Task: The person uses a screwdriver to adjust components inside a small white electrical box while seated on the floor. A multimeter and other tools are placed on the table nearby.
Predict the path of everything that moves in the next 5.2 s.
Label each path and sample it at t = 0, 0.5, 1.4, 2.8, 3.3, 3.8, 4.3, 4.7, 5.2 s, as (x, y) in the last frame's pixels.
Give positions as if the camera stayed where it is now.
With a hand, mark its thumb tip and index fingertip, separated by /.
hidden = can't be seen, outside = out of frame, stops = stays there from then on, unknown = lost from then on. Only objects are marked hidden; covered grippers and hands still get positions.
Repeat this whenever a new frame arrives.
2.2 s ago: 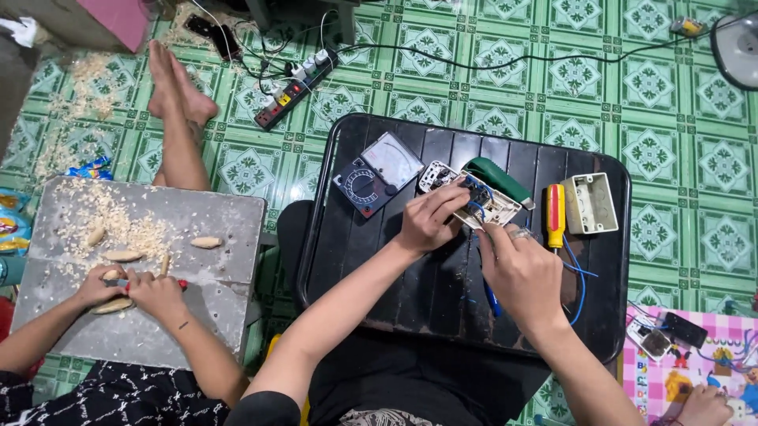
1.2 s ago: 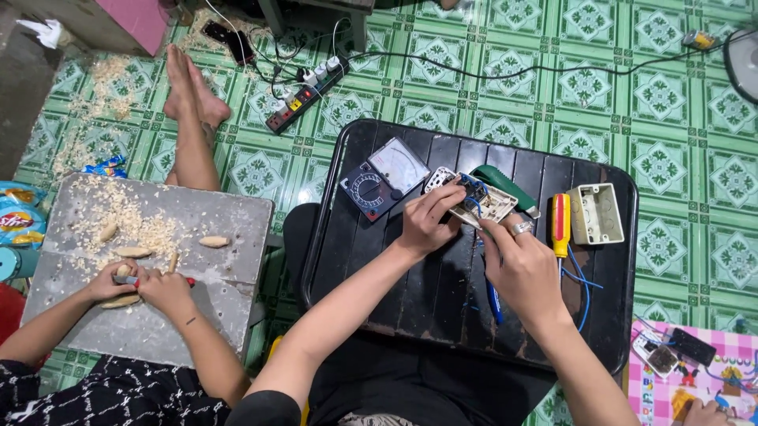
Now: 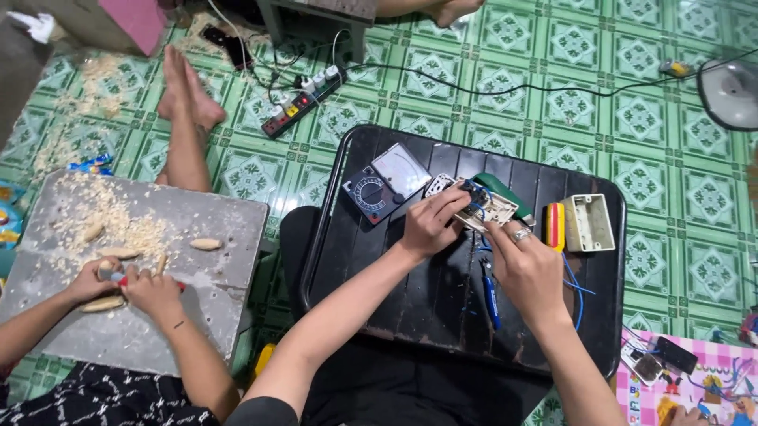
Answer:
left hand: (472, 207)/(472, 200) (471, 206)/(471, 200) (447, 203)/(472, 193) (478, 207)/(477, 199) stops
right hand: (491, 231)/(487, 224) (486, 230)/(487, 222) (497, 223)/(496, 215) (516, 237)/(511, 231) (503, 242)/(501, 232) (505, 239)/(507, 231) (507, 244)/(502, 238) (508, 245)/(506, 238) (506, 240)/(524, 236)

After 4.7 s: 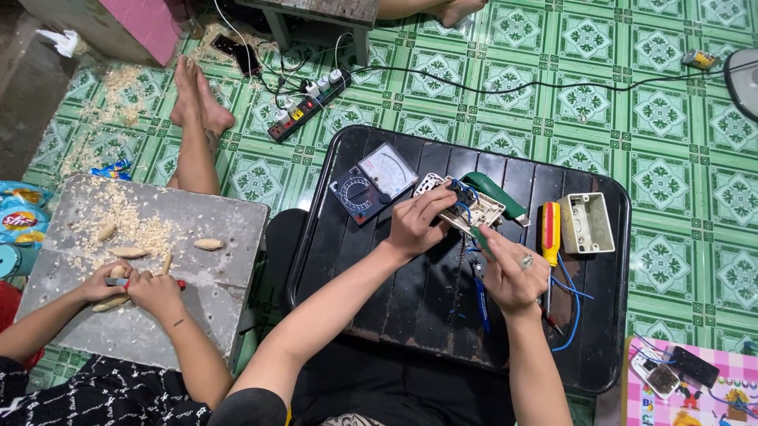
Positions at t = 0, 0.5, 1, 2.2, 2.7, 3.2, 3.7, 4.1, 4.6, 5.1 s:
white socket plate with blue wires: (471, 207) (470, 208) (470, 210) (469, 208) (466, 206) (465, 204) (464, 208) (448, 220) (423, 257) (428, 247)
green-handled screwdriver: (480, 237) (495, 240) (488, 239) (488, 236) (482, 235) (480, 236) (485, 239) (546, 242) (506, 234) (496, 233)
left hand: (456, 208)/(457, 200) (456, 209)/(456, 201) (456, 209)/(453, 202) (457, 209)/(455, 201) (454, 207)/(452, 200) (452, 204)/(451, 197) (447, 206)/(451, 200) (430, 224)/(438, 209) (421, 288)/(414, 242) (424, 256)/(419, 252)
right hand: (485, 247)/(482, 240) (486, 241)/(504, 238) (488, 238)/(489, 244) (492, 242)/(500, 240) (489, 245)/(491, 243) (483, 244)/(485, 244) (484, 245)/(492, 243) (582, 223)/(583, 213) (524, 206)/(528, 201) (508, 209)/(513, 206)

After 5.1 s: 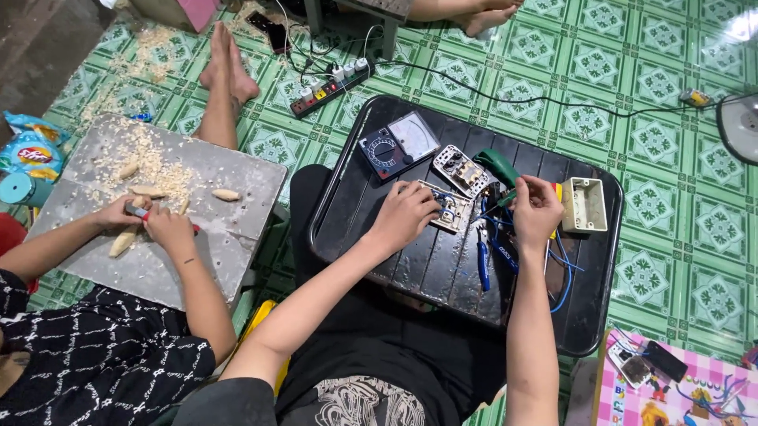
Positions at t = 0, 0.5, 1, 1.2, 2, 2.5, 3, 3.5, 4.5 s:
white socket plate with blue wires: (443, 207) (444, 206) (443, 208) (443, 207) (446, 208) (446, 211) (453, 214) (465, 179) (464, 181)
green-handled screwdriver: (506, 200) (507, 197) (507, 198) (507, 198) (508, 198) (508, 197) (515, 191) (548, 191) (510, 192)
left hand: (438, 214)/(434, 211) (440, 207)/(436, 208) (436, 209)/(435, 210) (435, 210)/(435, 212) (437, 214)/(440, 209) (438, 216)/(451, 180) (440, 229)/(452, 192) (474, 205)/(469, 171) (470, 197)/(466, 173)
right hand: (519, 179)/(523, 176) (521, 178)/(524, 174) (523, 177)/(525, 174) (521, 177)/(524, 173) (523, 179)/(525, 173) (523, 180)/(523, 173) (521, 182)/(533, 169) (557, 191)/(576, 179) (509, 195)/(523, 185)

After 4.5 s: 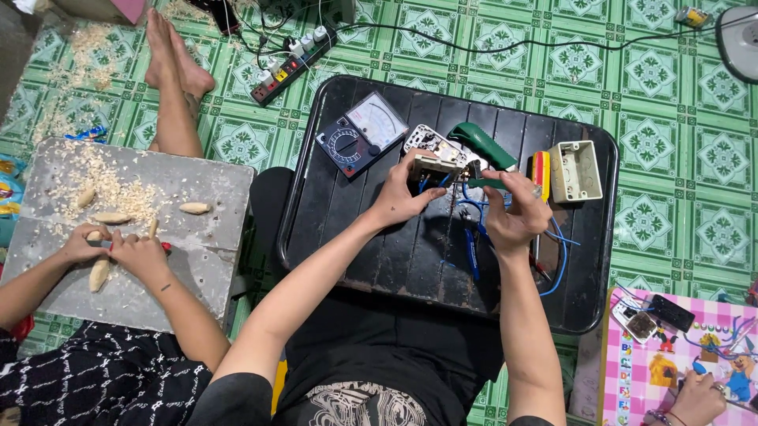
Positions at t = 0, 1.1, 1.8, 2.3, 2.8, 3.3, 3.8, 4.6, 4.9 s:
white socket plate with blue wires: (436, 170) (445, 170) (445, 168) (445, 168) (446, 161) (444, 161) (443, 162) (449, 158) (448, 155)
green-handled screwdriver: (486, 183) (479, 183) (480, 169) (478, 169) (473, 166) (464, 166) (466, 165) (475, 171) (471, 168)
left hand: (444, 188)/(437, 161) (446, 191)/(442, 163) (444, 192)/(439, 159) (445, 193)/(438, 161) (448, 191)/(437, 167) (448, 192)/(438, 168) (446, 189)/(438, 167) (444, 187)/(436, 133) (444, 187)/(435, 132)
right hand: (485, 185)/(499, 174) (471, 184)/(487, 169) (474, 171)/(494, 150) (471, 169)/(481, 150) (470, 167)/(473, 147) (467, 163)/(462, 145) (467, 163)/(469, 142) stops

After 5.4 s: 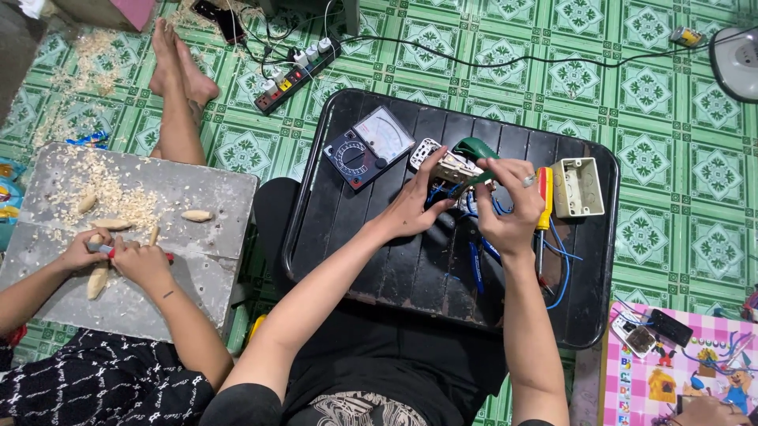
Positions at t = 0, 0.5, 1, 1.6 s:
white socket plate with blue wires: (456, 169) (457, 169) (458, 169) (445, 181)
green-handled screwdriver: (482, 178) (482, 178) (479, 180) (523, 177)
right hand: (480, 177)/(486, 156) (484, 175)/(488, 158) (480, 175)/(488, 170) (518, 176)/(523, 160)

